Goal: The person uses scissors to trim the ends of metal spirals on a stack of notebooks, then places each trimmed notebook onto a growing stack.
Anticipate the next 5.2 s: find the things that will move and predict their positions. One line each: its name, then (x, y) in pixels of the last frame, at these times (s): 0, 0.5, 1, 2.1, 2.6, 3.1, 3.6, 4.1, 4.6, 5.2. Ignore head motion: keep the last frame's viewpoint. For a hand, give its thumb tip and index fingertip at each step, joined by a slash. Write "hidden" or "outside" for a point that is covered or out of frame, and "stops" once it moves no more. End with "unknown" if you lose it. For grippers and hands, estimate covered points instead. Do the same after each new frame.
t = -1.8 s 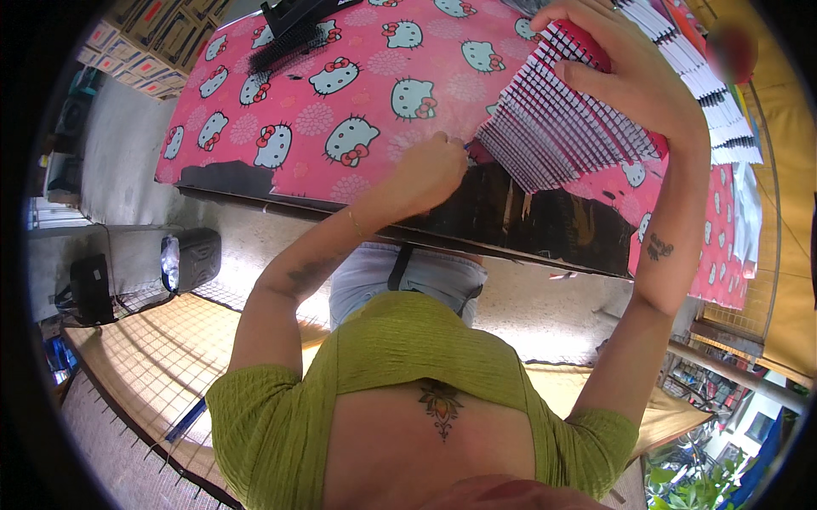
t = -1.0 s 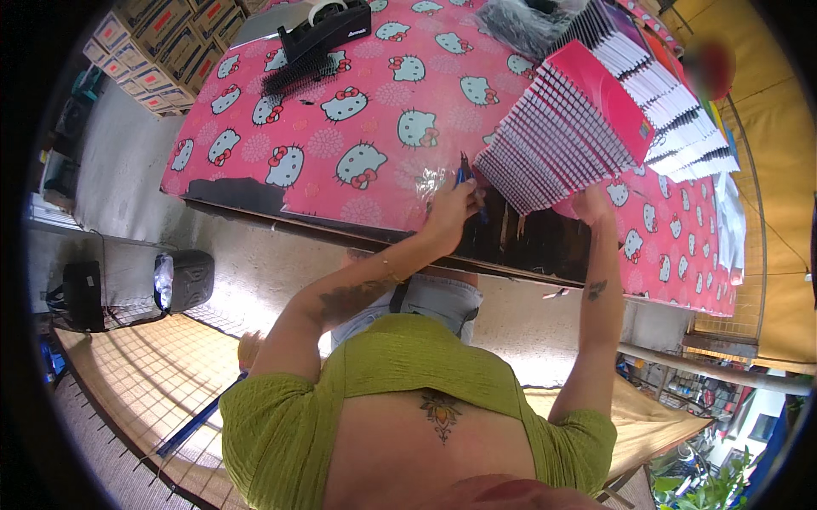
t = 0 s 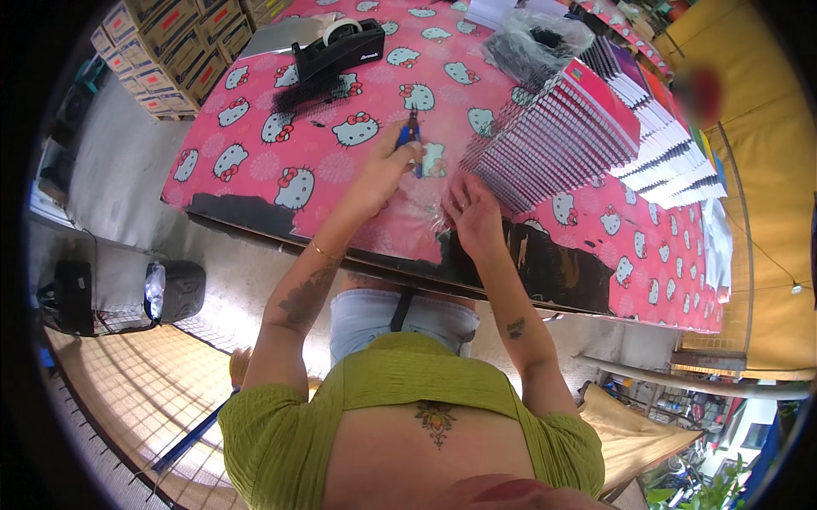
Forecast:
blue-handled wire cutters: (412, 133) (540, 131) (533, 132) (526, 143) (522, 146) (517, 150) (516, 161) (516, 164) (511, 168) (507, 169)
bunch of black spiral offcuts: hidden hidden hidden (530, 68) (522, 73) (517, 78) (508, 78) (508, 81) hidden hidden
left hand: (415, 143)/(420, 136) (549, 108)/(555, 129) (549, 105)/(552, 130) (533, 118)/(540, 139) (527, 124)/(533, 144) (521, 128)/(526, 145) (519, 140)/(522, 160) (519, 146)/(522, 163) (513, 150)/(516, 168) (510, 152)/(512, 170)
right hand: (475, 188)/(467, 177) (534, 67)/(525, 52) (534, 66)/(535, 59) (517, 82)/(530, 73) (512, 89)/(520, 81) (511, 93)/(515, 79) (502, 84)/(509, 79) (502, 94)/(507, 82) (494, 86)/(501, 74) (490, 97)/(500, 91)

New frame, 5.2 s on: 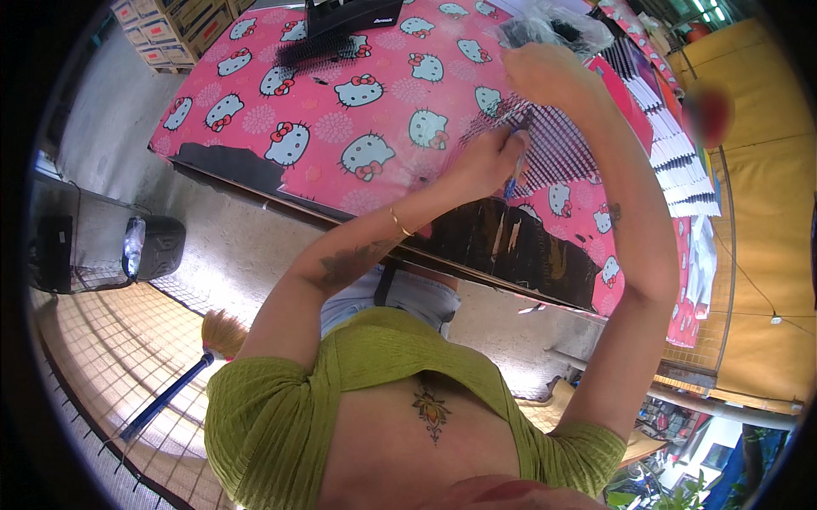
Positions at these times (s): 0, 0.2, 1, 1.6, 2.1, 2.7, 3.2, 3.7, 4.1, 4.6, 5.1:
blue-handled wire cutters: (517, 150) (516, 148) (510, 157) (504, 158) (499, 158) (493, 157) (489, 161) (484, 158) (482, 162) (478, 162) (476, 158)
left hand: (523, 134)/(521, 152) (524, 129)/(521, 148) (517, 140)/(515, 159) (509, 141)/(509, 155) (506, 144)/(505, 160) (501, 144)/(500, 157) (496, 145)/(497, 156) (492, 147)/(490, 160) (488, 154)/(486, 164) (485, 151)/(481, 166) (484, 148)/(480, 164)
right hand: (510, 77)/(521, 72) (516, 96)/(520, 79) (511, 87)/(514, 80) (503, 89)/(508, 83) (503, 99)/(507, 88) (497, 106)/(497, 98) (495, 113)/(493, 100) (488, 113)/(486, 104) (488, 111)/(483, 104) stops

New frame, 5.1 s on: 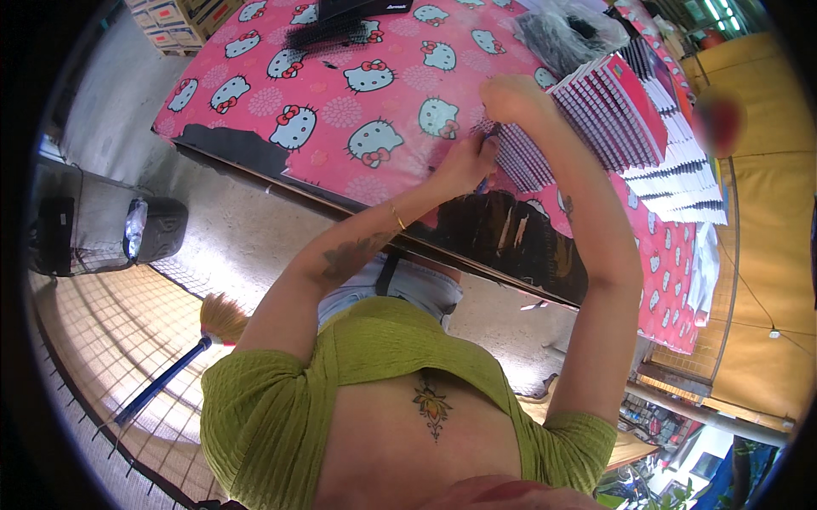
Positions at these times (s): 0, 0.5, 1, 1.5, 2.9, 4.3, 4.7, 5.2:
blue-handled wire cutters: (486, 150) (484, 154) (486, 156) (483, 159) (480, 163) (483, 180) (476, 177) (384, 114)
left hand: (495, 141)/(491, 157) (494, 143)/(490, 159) (492, 148)/(491, 165) (491, 150)/(491, 164) (487, 152)/(487, 169) (482, 149)/(486, 167) (481, 146)/(484, 164) (422, 83)/(436, 86)
right hand: (497, 104)/(493, 101) (494, 107)/(487, 102) (491, 113)/(488, 105) (488, 117)/(485, 108) (473, 120)/(472, 116) (472, 118)/(468, 116) (469, 120)/(466, 115) (441, 91)/(441, 83)

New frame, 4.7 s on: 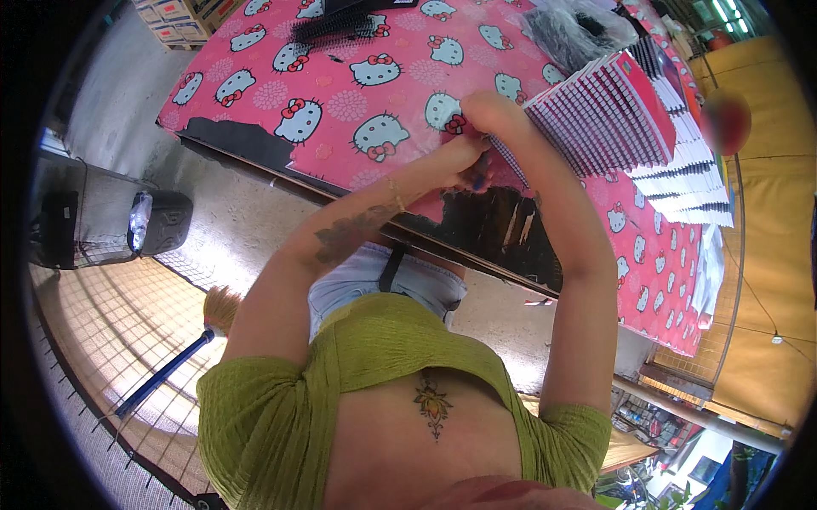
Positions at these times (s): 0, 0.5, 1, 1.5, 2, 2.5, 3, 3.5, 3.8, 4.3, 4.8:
blue-handled wire cutters: (480, 172) (388, 109) (388, 109) (388, 109) (388, 109) (388, 109) (388, 109) (388, 109) (388, 117) (567, 98) (564, 106)
bunch of black spiral offcuts: hidden (467, 96) (491, 51) (594, 30) hidden hidden hidden hidden hidden hidden hidden
clear plastic bag of black scraps: (578, 34) (578, 34) (578, 34) (578, 34) (578, 34) (570, 39) (556, 22) (574, 23) stops
left hand: (486, 141)/(489, 159) (426, 77)/(440, 81) (484, 26)/(504, 39) (591, 36)/(592, 33) (594, 44)/(600, 38) outside outside (477, 52)/(483, 25) (395, 125)/(395, 98) (556, 79)/(565, 90) (558, 92)/(561, 90)
right hand: (474, 115)/(470, 111) (445, 86)/(446, 78) (447, 165)/(461, 140) (430, 179)/(435, 164) (424, 182)/(429, 169) (419, 184)/(424, 168) (413, 187)/(419, 172) (436, 176)/(442, 159) (625, 144)/(651, 116) (607, 88)/(605, 46) (600, 98)/(604, 51)

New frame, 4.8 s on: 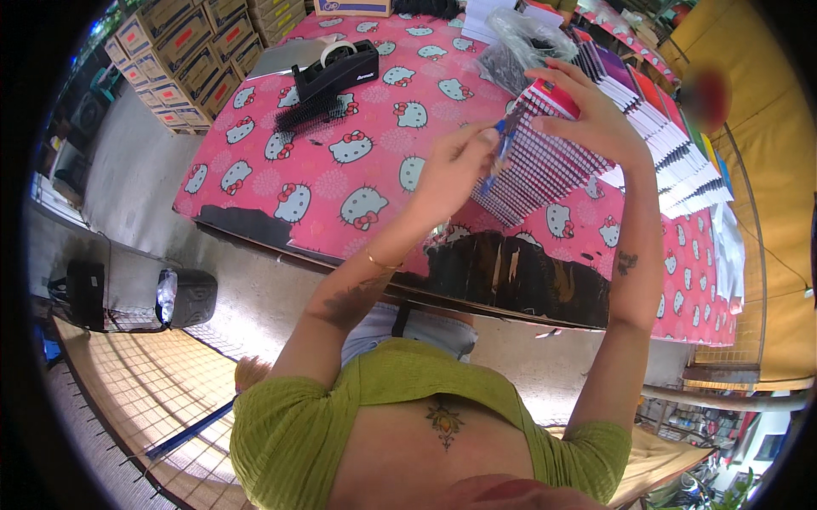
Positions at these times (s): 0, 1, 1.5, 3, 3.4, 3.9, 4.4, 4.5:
blue-handled wire cutters: (500, 143) (493, 156) (491, 162) (486, 149) (489, 148) (491, 151) (489, 164) (489, 164)
left hand: (492, 132)/(500, 127) (478, 146)/(492, 141) (476, 152)/(488, 147) (488, 148)/(485, 127) (481, 147)/(492, 141) (484, 153)/(489, 142) (470, 154)/(486, 156) (470, 154)/(487, 155)

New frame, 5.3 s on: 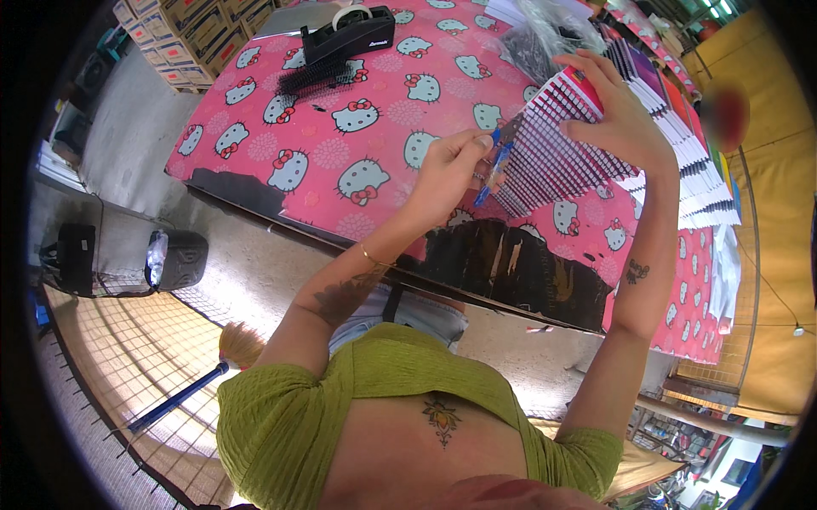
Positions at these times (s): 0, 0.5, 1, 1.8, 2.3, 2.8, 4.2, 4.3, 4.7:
blue-handled wire cutters: (499, 152) (500, 158) (490, 148) (491, 167) (489, 171) (477, 174) (478, 177) (477, 164) (472, 183)
left hand: (483, 141)/(499, 141) (486, 149)/(498, 143) (489, 153)/(491, 134) (479, 156)/(495, 156) (478, 161)/(490, 166) (472, 163)/(485, 160) (463, 163)/(478, 166) (470, 171)/(473, 168) (463, 169)/(476, 175)

